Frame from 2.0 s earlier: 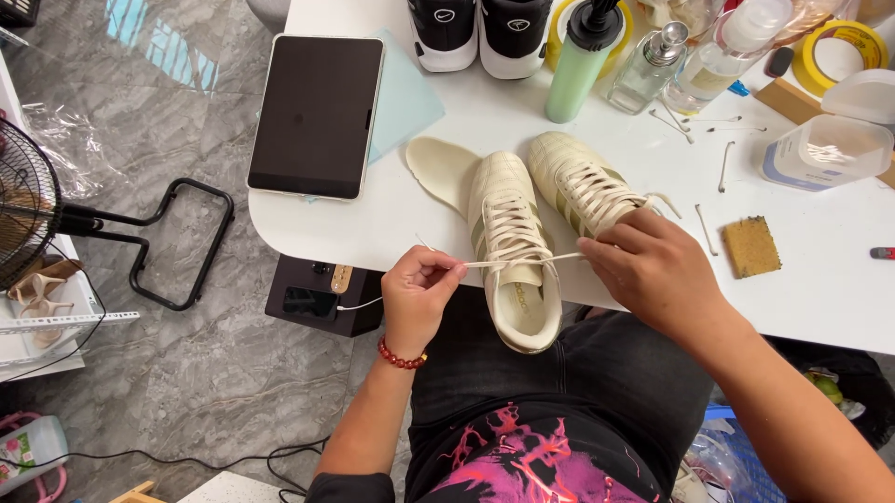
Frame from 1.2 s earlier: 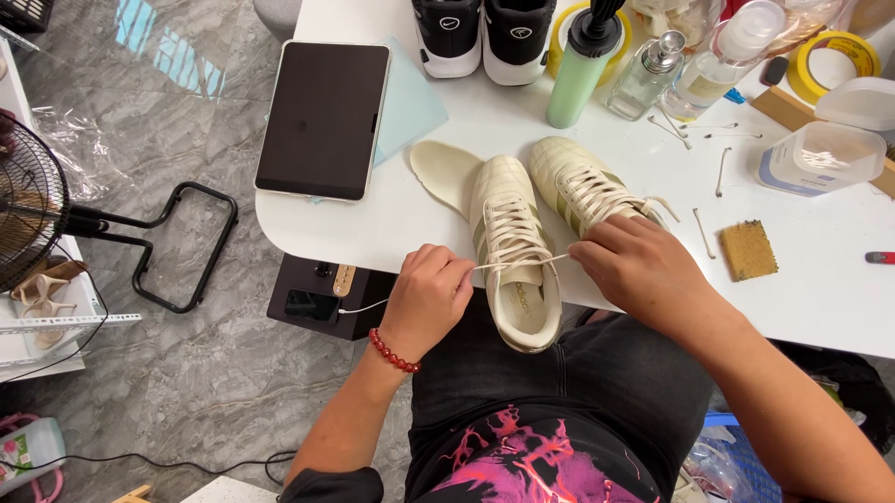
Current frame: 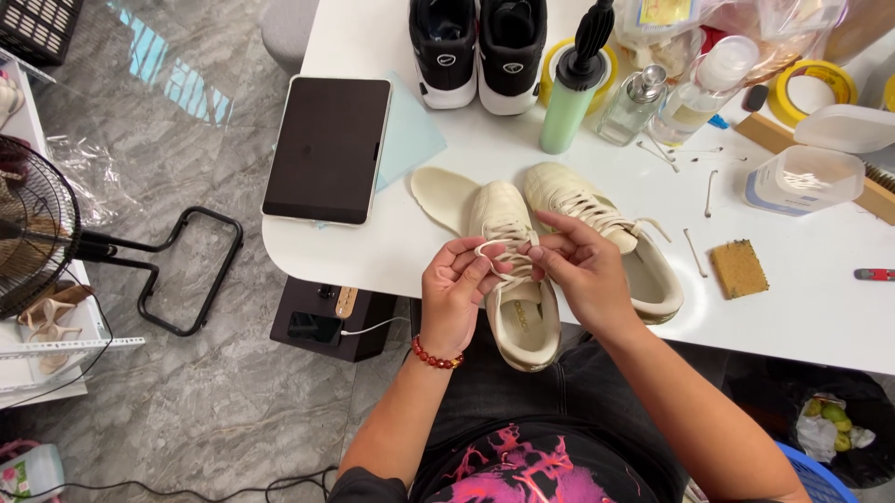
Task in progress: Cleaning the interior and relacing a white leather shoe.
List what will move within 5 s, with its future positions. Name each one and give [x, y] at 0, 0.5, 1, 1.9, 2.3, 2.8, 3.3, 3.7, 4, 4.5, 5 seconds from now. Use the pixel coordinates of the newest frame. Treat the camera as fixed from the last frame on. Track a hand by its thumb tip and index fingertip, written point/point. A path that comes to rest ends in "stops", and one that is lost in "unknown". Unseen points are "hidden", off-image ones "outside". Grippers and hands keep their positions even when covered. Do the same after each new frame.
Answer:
white shoelace: [509, 258] [513, 243] [507, 232] [515, 253] [509, 253] [507, 260] [502, 260] [505, 246] [509, 252] stops
left hand: [483, 258]/[484, 239] [491, 249]/[499, 240] [520, 270]/[531, 262] [511, 268]/[516, 253] [503, 267]/[506, 256] [494, 266]/[484, 236] [473, 251]/[465, 247] [499, 261]/[495, 257] [503, 262]/[501, 258] [500, 277]/[497, 255] [507, 276]/[507, 260]
right hand: [537, 249]/[537, 213] [532, 243]/[532, 198] [519, 240]/[507, 204] [538, 249]/[534, 238] [534, 259]/[523, 243] [522, 272]/[515, 243] [526, 261]/[522, 240] [519, 268]/[510, 231] [515, 271]/[509, 229] [524, 270]/[518, 264] [528, 268]/[513, 260]

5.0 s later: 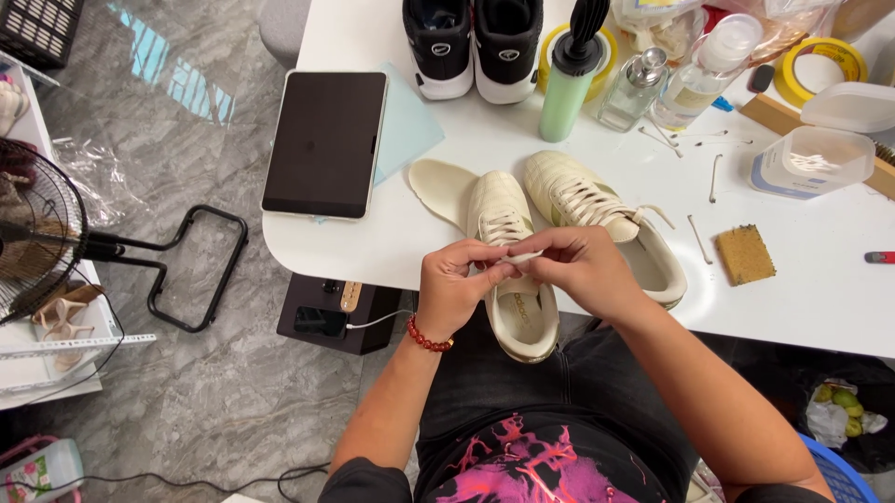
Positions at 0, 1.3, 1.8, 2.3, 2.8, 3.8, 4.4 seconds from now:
left hand: [510, 270]/[509, 254] [500, 247]/[500, 243] [464, 266]/[448, 241] [512, 286]/[498, 273] [501, 289]/[502, 278] [480, 283]/[476, 259] [478, 293]/[463, 259]
right hand: [531, 261]/[516, 253] [542, 270]/[539, 254] [604, 269]/[594, 238] [539, 286]/[532, 264] [535, 280]/[536, 268] [532, 306]/[538, 288] [558, 307]/[572, 268]

